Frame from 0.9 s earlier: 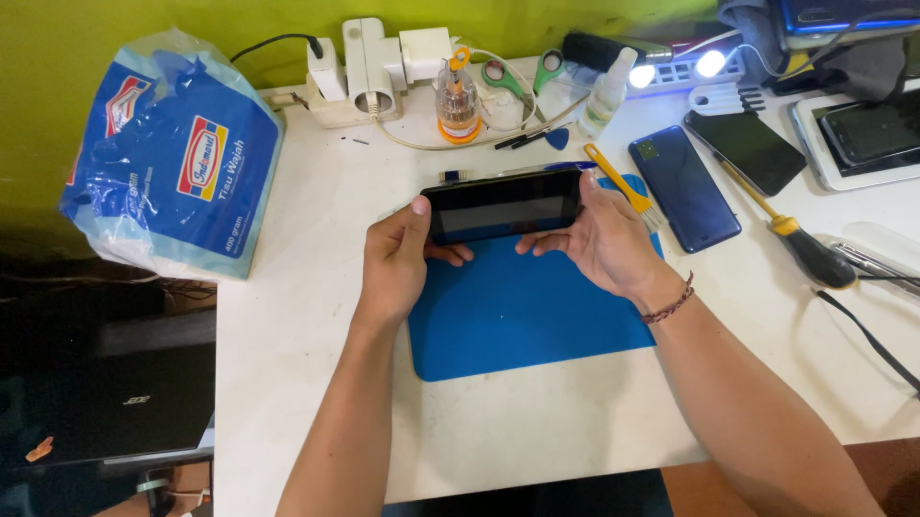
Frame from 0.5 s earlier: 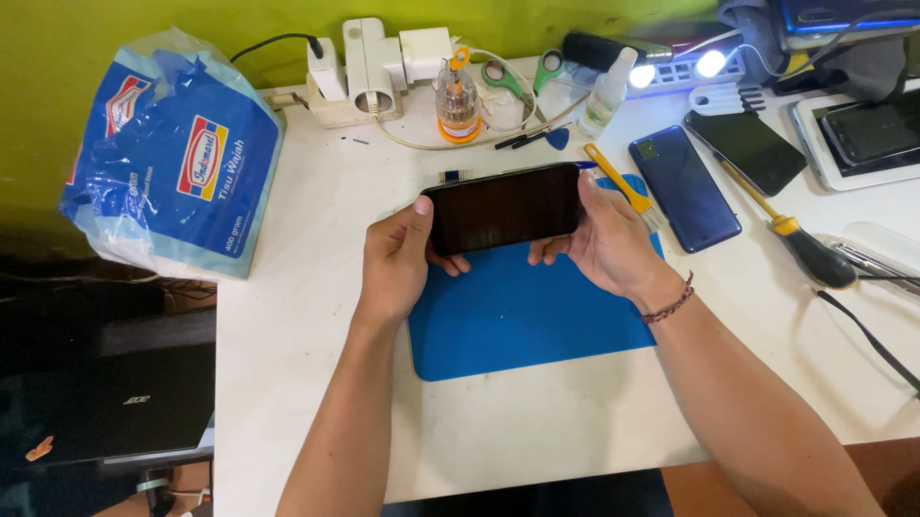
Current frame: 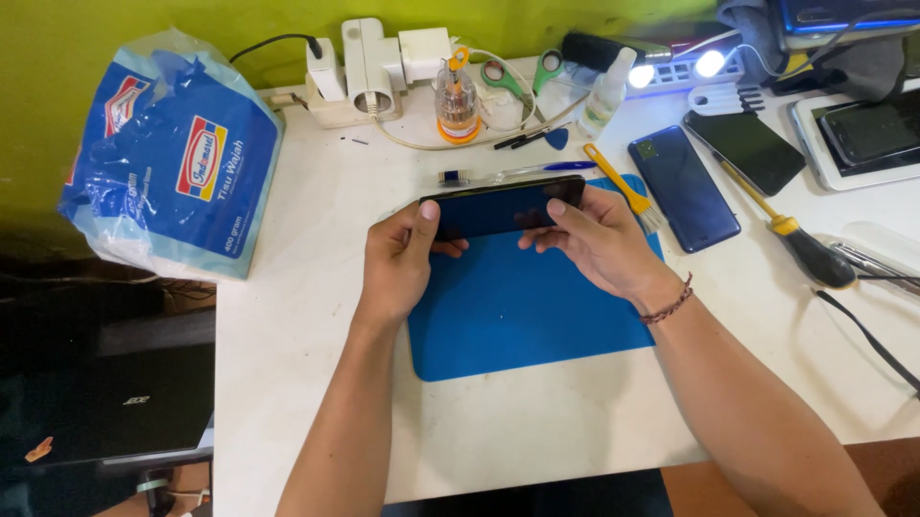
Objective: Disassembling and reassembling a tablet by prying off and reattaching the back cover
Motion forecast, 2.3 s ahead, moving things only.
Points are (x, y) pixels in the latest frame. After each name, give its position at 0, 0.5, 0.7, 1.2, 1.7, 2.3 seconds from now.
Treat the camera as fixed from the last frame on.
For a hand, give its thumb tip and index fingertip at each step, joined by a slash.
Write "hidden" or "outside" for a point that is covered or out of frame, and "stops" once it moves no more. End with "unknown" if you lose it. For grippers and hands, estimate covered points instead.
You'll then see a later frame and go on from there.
black smartphone: (502, 208) (501, 214) (499, 218) (500, 224) (513, 229) (497, 209)
left hand: (429, 205)/(454, 229) (443, 207)/(450, 178) (453, 218)/(439, 171) (484, 257)/(447, 176) (492, 278)/(461, 182) (482, 261)/(438, 187)
right hand: (552, 203)/(531, 207) (556, 233)/(526, 201) (542, 242)/(524, 212) (526, 269)/(517, 192) (516, 274)/(529, 197) (529, 237)/(549, 168)

